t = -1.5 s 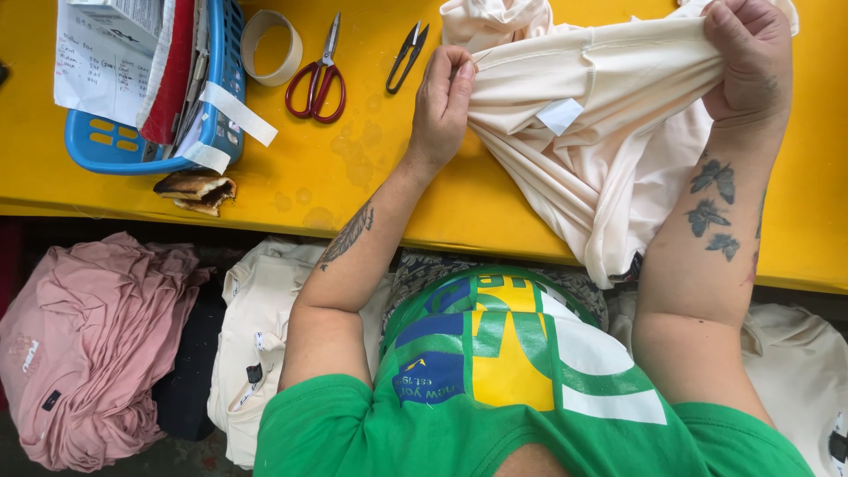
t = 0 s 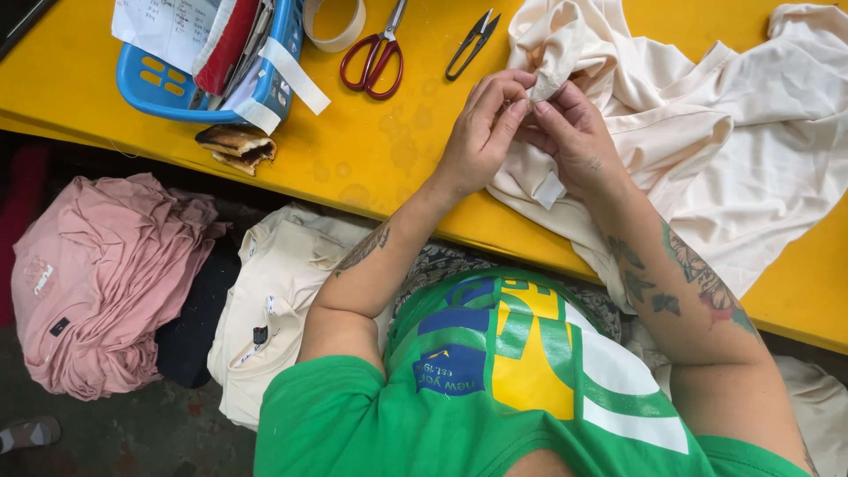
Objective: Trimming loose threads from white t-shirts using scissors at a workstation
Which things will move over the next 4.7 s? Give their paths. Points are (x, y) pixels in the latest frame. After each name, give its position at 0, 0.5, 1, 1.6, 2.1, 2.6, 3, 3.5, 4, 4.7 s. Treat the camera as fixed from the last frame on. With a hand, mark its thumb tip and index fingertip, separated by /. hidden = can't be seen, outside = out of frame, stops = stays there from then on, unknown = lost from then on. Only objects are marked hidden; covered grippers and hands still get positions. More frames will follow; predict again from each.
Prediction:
cream white t-shirt: (662, 139) (655, 142) (656, 138) (655, 162) (657, 164) (656, 164) (675, 151) (683, 145) (682, 147) (661, 166)
left hand: (522, 105)/(525, 107) (508, 119)/(512, 122) (531, 139)/(529, 140) (541, 93)/(539, 103) (526, 77)/(525, 90) (511, 71)/(514, 84) (568, 72)/(570, 77) (546, 55)/(547, 60) (540, 30)/(542, 41) (602, 64)/(610, 61)
right hand: (535, 106)/(525, 81) (531, 105)/(527, 115) (565, 93)/(563, 94) (614, 83)/(605, 99) (615, 82)/(606, 85) (616, 79)/(603, 68) (581, 102)/(596, 53) (570, 129)/(586, 74) (588, 103)/(591, 76) (673, 55)/(690, 21)

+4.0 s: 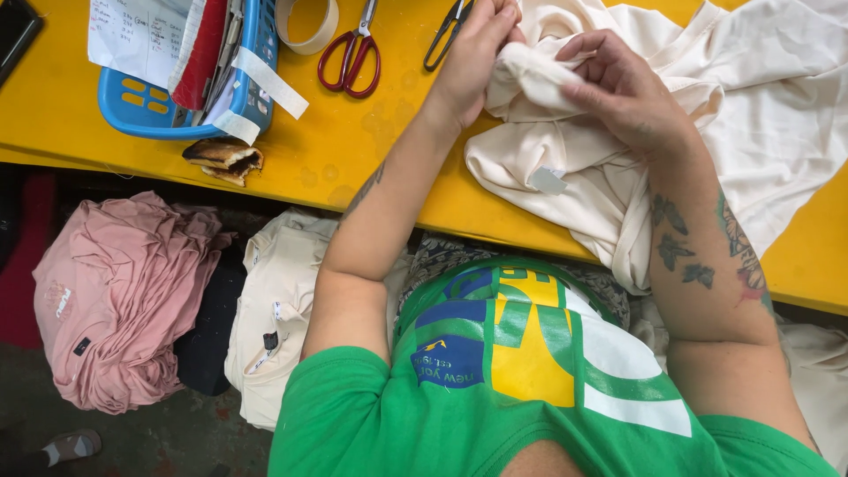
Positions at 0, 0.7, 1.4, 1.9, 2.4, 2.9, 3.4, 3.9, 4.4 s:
cream white t-shirt: (669, 119) (650, 140) (639, 136) (642, 142) (644, 138) (639, 139) (647, 142) (640, 148) (609, 133)
left hand: (512, 11)/(516, 22) (575, 41)/(584, 37) (484, 8)/(496, 4) (616, 122)/(626, 116) (630, 127)/(623, 130) (619, 129)/(622, 130) (641, 84)/(641, 88) (684, 46)/(684, 53) outside
right hand: (567, 83)/(569, 54) (655, 23)/outside (725, 103)/(725, 86) (662, 107)/(673, 109) (770, 70)/(747, 58) (774, 60)/(758, 50) (751, 51)/(740, 58) (676, 76)/(674, 86) (616, 83)/(611, 79)

